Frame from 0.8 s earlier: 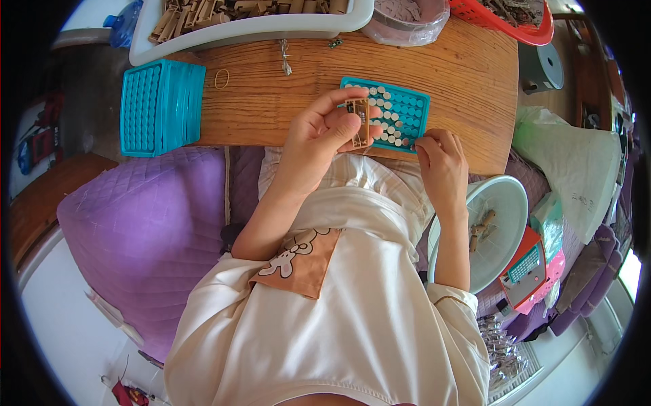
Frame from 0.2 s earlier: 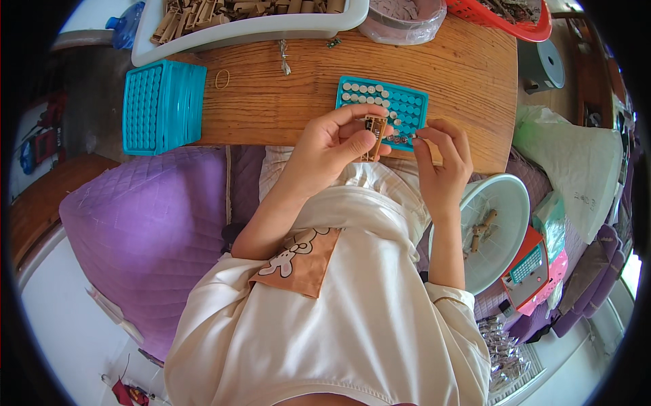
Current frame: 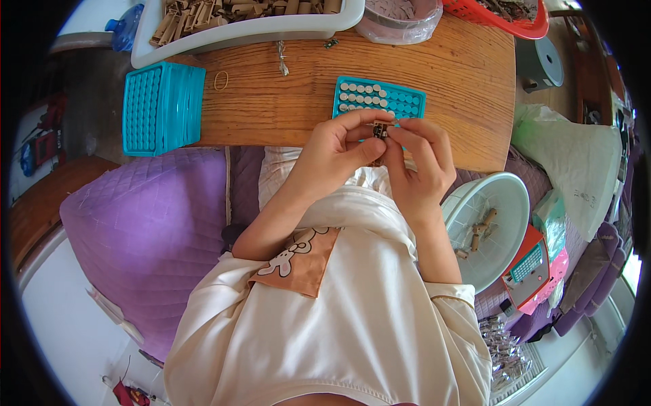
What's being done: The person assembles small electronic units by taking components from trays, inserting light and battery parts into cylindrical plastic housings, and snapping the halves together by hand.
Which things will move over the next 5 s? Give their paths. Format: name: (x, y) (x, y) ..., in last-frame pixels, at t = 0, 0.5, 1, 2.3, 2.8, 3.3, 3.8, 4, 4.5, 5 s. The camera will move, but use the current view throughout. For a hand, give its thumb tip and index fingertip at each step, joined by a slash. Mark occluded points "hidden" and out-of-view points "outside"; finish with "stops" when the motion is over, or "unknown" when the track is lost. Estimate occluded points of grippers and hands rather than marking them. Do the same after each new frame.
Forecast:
brown housing half with light component: (379, 140) (362, 133) (379, 139) (374, 141) (360, 150) (282, 114) (292, 96) (304, 91) (335, 105) (346, 110)
brown plastic housing cover half: hidden hidden hidden hidden hidden hidden hidden (339, 64) (358, 106) (347, 121)
left hand: (381, 144)/(389, 117) (363, 132)/(375, 117) (378, 140)/(389, 118) (376, 148)/(386, 124) (356, 163)/(368, 138) (284, 107)/(297, 86) (275, 90)/(289, 66) (291, 96)/(301, 64) (344, 123)/(336, 78) (361, 131)/(354, 89)
right hand: (394, 140)/(398, 131) (403, 123)/(407, 104) (393, 136)/(403, 129) (387, 144)/(396, 138) (370, 151)/(364, 114) outside outside (336, 83)/(337, 63) (352, 124)/(363, 98) (339, 138)/(347, 114)

